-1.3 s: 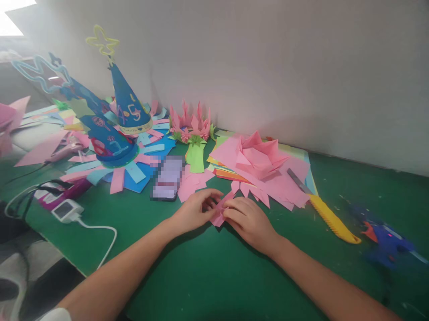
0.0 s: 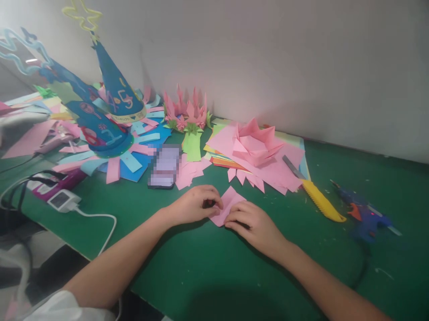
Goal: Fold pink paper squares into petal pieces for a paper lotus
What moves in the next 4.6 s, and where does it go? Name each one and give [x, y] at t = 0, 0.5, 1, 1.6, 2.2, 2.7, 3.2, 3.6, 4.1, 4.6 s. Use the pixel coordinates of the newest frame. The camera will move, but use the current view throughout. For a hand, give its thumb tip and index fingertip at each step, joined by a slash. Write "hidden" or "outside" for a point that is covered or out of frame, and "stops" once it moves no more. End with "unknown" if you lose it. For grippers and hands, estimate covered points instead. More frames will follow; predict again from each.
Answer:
left hand: [217, 211]/[222, 211] [217, 216]/[222, 214] [218, 217]/[223, 213] [220, 214]/[227, 210] [221, 222]/[226, 210] [222, 221]/[228, 211] [218, 220]/[226, 209] [218, 217]/[226, 204] [220, 216]/[229, 209] [214, 204]/[222, 210]
right hand: [227, 222]/[225, 228] [227, 220]/[231, 226] [232, 225]/[225, 227] [231, 228]/[223, 223] [231, 226]/[224, 225] [230, 226]/[226, 228] [234, 226]/[227, 225] [229, 226]/[220, 221] [245, 218]/[239, 224] [230, 221]/[233, 210]

